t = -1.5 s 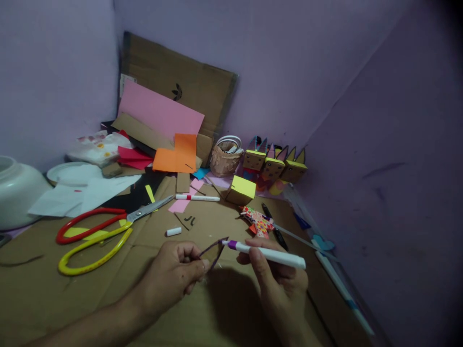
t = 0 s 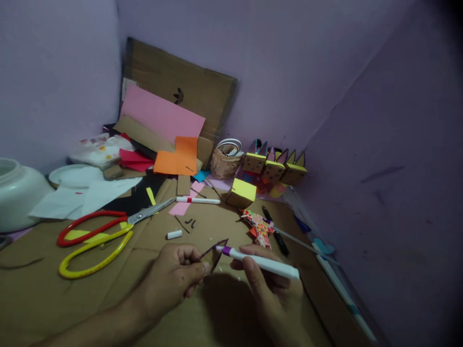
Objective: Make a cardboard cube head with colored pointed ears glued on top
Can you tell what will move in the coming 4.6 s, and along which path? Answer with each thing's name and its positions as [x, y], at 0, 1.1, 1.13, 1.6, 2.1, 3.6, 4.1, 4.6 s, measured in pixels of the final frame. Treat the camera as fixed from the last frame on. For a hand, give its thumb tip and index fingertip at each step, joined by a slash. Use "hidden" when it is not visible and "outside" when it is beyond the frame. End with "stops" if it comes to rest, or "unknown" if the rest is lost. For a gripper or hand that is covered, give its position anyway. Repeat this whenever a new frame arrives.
white marker with purple tip: [258, 261] [263, 258] [263, 258] [256, 264] [247, 268] [256, 254] [241, 251] [231, 258]
left hand: [217, 263]/[202, 275] [212, 261]/[200, 274] [212, 261]/[200, 274] [213, 263]/[202, 274] [209, 267]/[202, 274] [213, 263]/[203, 270] [216, 264]/[205, 273] [216, 278]/[208, 275]
right hand: [245, 258]/[240, 252] [248, 255]/[244, 249] [248, 256]/[244, 249] [241, 262]/[236, 256] [235, 265]/[228, 261] [253, 251]/[245, 243] [220, 267]/[229, 238] [218, 283]/[217, 248]

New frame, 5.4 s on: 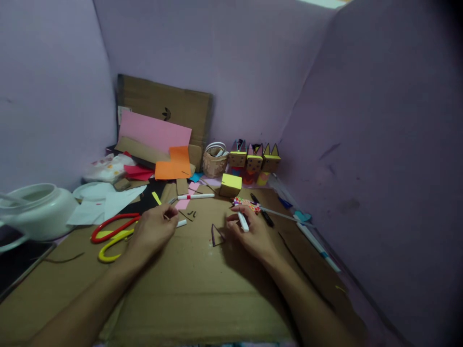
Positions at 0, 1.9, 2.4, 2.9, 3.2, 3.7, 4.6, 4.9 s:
white marker with purple tip: [242, 221] [243, 222] [246, 219] [248, 217] [249, 216] [242, 222] [256, 216] [249, 227]
pointed cardboard ear: hidden hidden [225, 239] [226, 235] [225, 230] [223, 232] [217, 229] [219, 230]
right hand: [231, 224]/[231, 212] [227, 234]/[232, 220] [229, 227]/[236, 215] [232, 221]/[238, 212] [235, 217]/[240, 212] [229, 225]/[232, 216] [248, 215]/[246, 212] [238, 227]/[237, 225]

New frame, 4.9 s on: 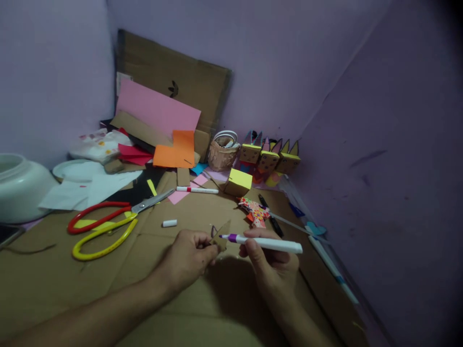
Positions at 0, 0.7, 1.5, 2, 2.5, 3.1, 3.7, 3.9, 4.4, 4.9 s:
white marker with purple tip: [262, 243] [258, 254] [256, 253] [261, 248] [265, 242] [270, 235] [279, 232] [275, 232] [269, 234] [265, 240]
right hand: [247, 240]/[245, 237] [239, 253]/[237, 248] [238, 252]/[236, 248] [243, 246]/[242, 241] [247, 239]/[246, 236] [253, 230]/[251, 230] [265, 225]/[262, 224] [262, 226]/[259, 225] [255, 229]/[252, 229] [250, 235]/[248, 235]

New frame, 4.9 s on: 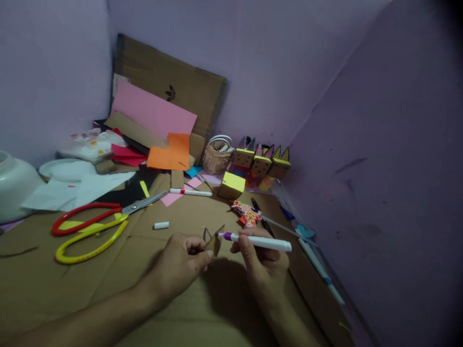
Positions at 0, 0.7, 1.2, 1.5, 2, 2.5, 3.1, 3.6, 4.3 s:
white marker with purple tip: [255, 241] [258, 237] [251, 246] [254, 243] [249, 247] [245, 250] [244, 249] [258, 236] [258, 237]
right hand: [241, 236]/[239, 236] [244, 232]/[242, 234] [233, 245]/[232, 242] [238, 241]/[236, 239] [233, 245]/[232, 243] [230, 249]/[229, 246] [229, 247]/[228, 246] [246, 229]/[243, 231] [248, 231]/[245, 230]

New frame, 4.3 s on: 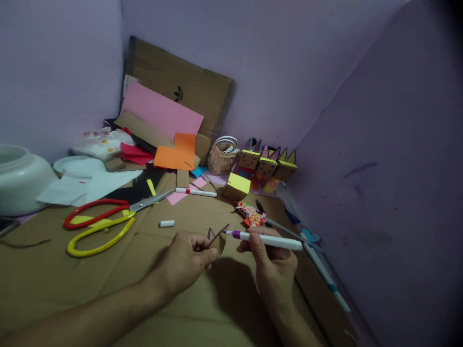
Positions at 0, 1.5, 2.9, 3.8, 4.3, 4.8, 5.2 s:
white marker with purple tip: [263, 239] [262, 239] [259, 243] [256, 248] [258, 241] [253, 250] [256, 245]
pointed cardboard ear: [219, 241] [212, 258] stops
right hand: [253, 232]/[250, 232] [255, 234]/[248, 236] [251, 238]/[244, 248] [248, 238]/[244, 250] [251, 235]/[244, 242] [243, 242]/[240, 253] [248, 238]/[243, 248]

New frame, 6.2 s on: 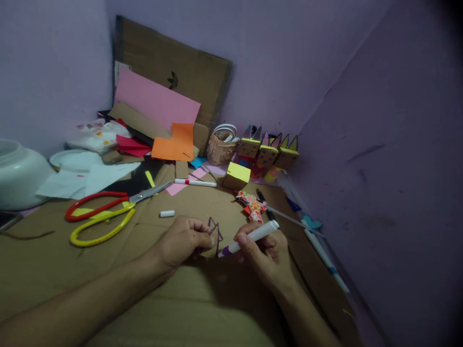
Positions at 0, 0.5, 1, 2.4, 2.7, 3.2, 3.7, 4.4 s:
white marker with purple tip: [249, 239] [248, 240] [250, 240] [257, 231] [259, 229] [260, 227] [260, 227] [242, 228]
pointed cardboard ear: [211, 243] [211, 242] [211, 242] [212, 248] [212, 249] [213, 250] [213, 249] [210, 231]
left hand: [217, 242]/[212, 244] [217, 241]/[212, 243] [217, 241]/[212, 243] [216, 247]/[211, 248] [216, 249]/[211, 251] [216, 249]/[211, 251] [215, 248]/[210, 248] [216, 235]/[211, 234]
right hand: [237, 233]/[235, 243] [237, 234]/[236, 244] [237, 235]/[235, 245] [246, 225]/[242, 233] [248, 224]/[244, 231] [251, 222]/[245, 226] [250, 223]/[245, 228] [224, 239]/[229, 219]

